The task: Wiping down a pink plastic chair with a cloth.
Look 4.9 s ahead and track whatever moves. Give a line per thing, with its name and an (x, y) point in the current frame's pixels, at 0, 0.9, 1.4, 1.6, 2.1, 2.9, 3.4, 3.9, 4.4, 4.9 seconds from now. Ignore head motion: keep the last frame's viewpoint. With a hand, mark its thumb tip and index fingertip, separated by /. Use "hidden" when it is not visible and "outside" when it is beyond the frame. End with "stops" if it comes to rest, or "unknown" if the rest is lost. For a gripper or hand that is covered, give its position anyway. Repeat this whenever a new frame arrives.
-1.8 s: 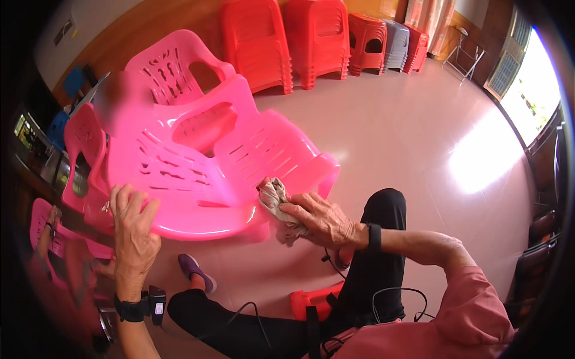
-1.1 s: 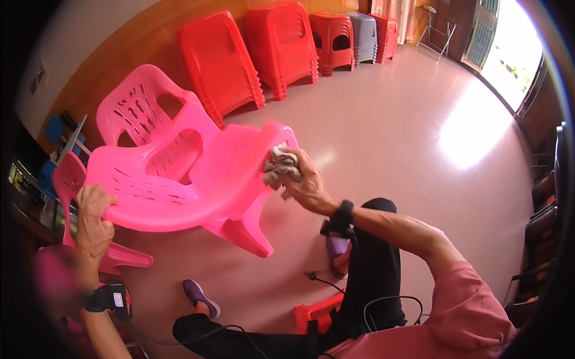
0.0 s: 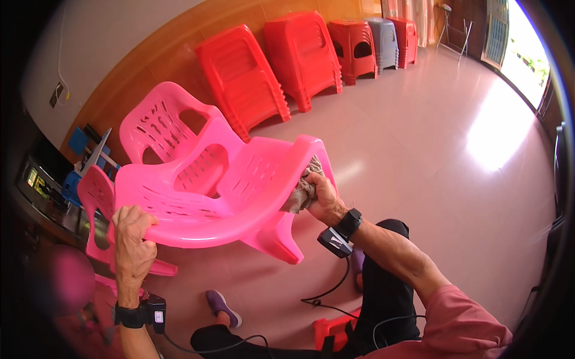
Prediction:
pink plastic armchair: (225, 196) (248, 174) (285, 175) (288, 178) (279, 169) (295, 165) (295, 165) (291, 170) (277, 168) (294, 169)
crumpled grey cloth: (304, 187) (287, 208) (270, 238) (285, 229) (305, 215) (277, 218) (283, 238) (208, 211) (335, 183) (264, 216)
left hand: (146, 238)/(150, 225) (156, 202)/(162, 186) (254, 200)/(261, 182) (257, 208)/(255, 171) (225, 198)/(196, 182) (294, 240)/(266, 213) (299, 254)/(269, 231) (201, 206)/(183, 198) (352, 189)/(345, 181) (256, 221)/(241, 214)
right hand: (305, 178)/(298, 168) (285, 203)/(273, 197) (265, 231)/(256, 226) (287, 224)/(281, 221) (308, 204)/(309, 194) (292, 230)/(275, 207) (291, 265)/(277, 239) (315, 219)/(341, 166) (324, 203)/(338, 149) (326, 197)/(331, 153)

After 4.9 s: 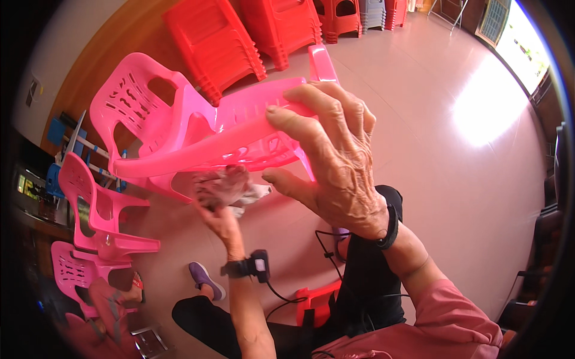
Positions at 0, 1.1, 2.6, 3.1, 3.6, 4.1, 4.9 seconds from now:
pink plastic armchair: (247, 135) (239, 137) (242, 138) (231, 141) (242, 138) (238, 140) (233, 141)
crumpled grey cloth: (226, 187) (172, 190) (298, 175) (289, 185) (295, 186) (269, 177) (237, 181)
left hand: (217, 194)/(202, 187) (183, 175)/(172, 171) (290, 165)/(297, 166) (286, 175)/(290, 175) (276, 188)/(283, 180) (252, 172)/(251, 165) (229, 173)/(232, 169)
right hand: (274, 173)/(274, 115) (290, 158)/(284, 112) (287, 151)/(288, 108) (280, 149)/(289, 101) (285, 150)/(300, 99) (289, 145)/(300, 99) (295, 144)/(291, 108)

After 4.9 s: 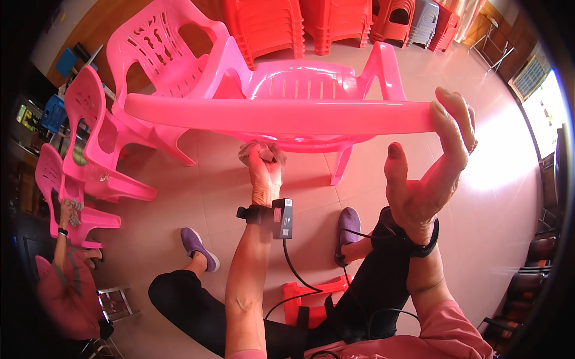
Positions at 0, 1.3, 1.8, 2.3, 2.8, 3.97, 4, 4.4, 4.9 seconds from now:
pink plastic armchair: (296, 109) (297, 114) (319, 106) (319, 103) (311, 104) (311, 103) (311, 104) (317, 108) (318, 105)
crumpled grey cloth: (262, 154) (218, 165) (241, 138) (217, 129) (235, 137) (256, 178) (256, 180) (260, 209) (266, 233)
left hand: (256, 143)/(260, 140) (205, 151)/(212, 144) (237, 119)/(238, 110) (228, 132)/(227, 118) (208, 115)/(212, 107) (242, 175)/(249, 169) (241, 178)/(248, 172) (256, 217)/(264, 213) (269, 259)/(276, 243)
right hand: (394, 138)/(430, 103) (414, 115)/(440, 94) (429, 98)/(451, 77) (431, 96)/(453, 78) (431, 96)/(453, 78) (431, 94)/(451, 73) (429, 93)/(449, 72) (442, 117)/(470, 81) (302, 225)/(301, 206)

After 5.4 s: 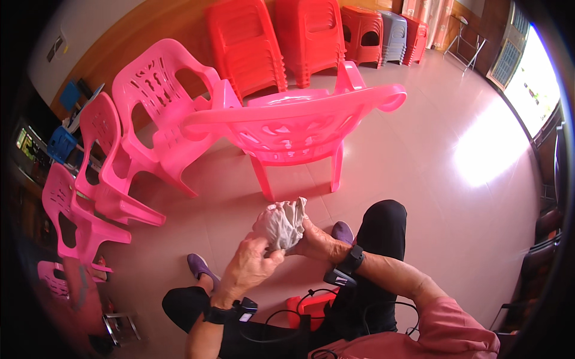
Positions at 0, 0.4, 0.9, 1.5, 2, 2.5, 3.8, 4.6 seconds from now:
pink plastic armchair: (292, 127) (294, 127) (294, 129) (348, 152) (343, 167) stops
crumpled grey cloth: (283, 224) (291, 232) (294, 227) (287, 229) (281, 231) (291, 233) (294, 238) (278, 215)
left hand: (275, 252)/(272, 238) (203, 136)/(177, 111) (204, 129)/(194, 127) (387, 202)/(356, 149) (285, 191)/(280, 179) (275, 194)/(276, 184) (277, 194)/(274, 177) (279, 213)/(272, 198)
right hand: (297, 211)/(269, 218) (308, 206)/(280, 220) (307, 203)/(285, 208) (300, 209)/(288, 211) (294, 224)/(288, 214) (303, 217)/(296, 216) (304, 234)/(301, 218) (295, 226)/(288, 220)

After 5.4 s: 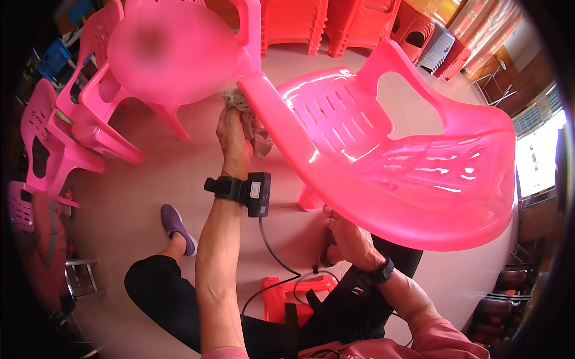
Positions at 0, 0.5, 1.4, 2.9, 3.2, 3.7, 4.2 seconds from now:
pink plastic armchair: (377, 153) (376, 152) (380, 155) (386, 160) (382, 107) (363, 58) (353, 57)
crumpled grey cloth: (250, 121) (256, 139) (238, 108) (301, 153) (322, 117) (330, 110) (305, 210)
left hand: (238, 102)/(244, 98) (250, 119)/(251, 114) (224, 92)/(232, 89) (310, 160)/(294, 137) (331, 117)/(312, 102) (319, 116)/(315, 122) (306, 216)/(311, 205)
right hand: (328, 226)/(327, 215) (328, 217)/(320, 214) (335, 219)/(330, 225) (338, 213)/(322, 224) (369, 146)/(356, 156) (406, 79)/(400, 84) (307, 154)/(298, 155)

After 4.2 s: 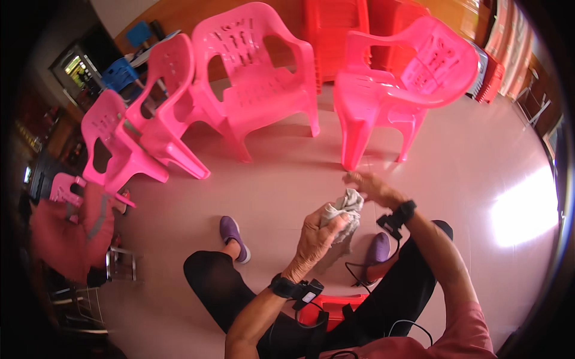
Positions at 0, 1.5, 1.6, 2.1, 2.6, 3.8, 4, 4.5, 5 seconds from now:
crumpled grey cloth: (343, 214) (284, 197) (287, 195) (294, 206) (308, 205) (279, 206) (278, 200) (289, 162) (282, 167)
pink plastic armchair: (169, 108) (169, 108) (169, 108) (169, 108) (176, 115) (172, 136) (174, 142) (206, 165) (229, 188)
left hand: (344, 217)/(349, 211) (184, 180)/(173, 173) (176, 168)/(165, 163) (163, 135)/(151, 139) (161, 115)/(148, 118) (182, 172)/(165, 165) (195, 185)/(178, 179) (244, 232)/(223, 230) (306, 273)/(281, 257)
right hand: (352, 176)/(346, 178) (296, 174)/(279, 183) (297, 176)/(281, 185) (311, 194)/(301, 200) (311, 190)/(307, 198) (286, 192)/(277, 201) (285, 184)/(272, 192) (292, 165)/(291, 150) (278, 189)/(272, 165)

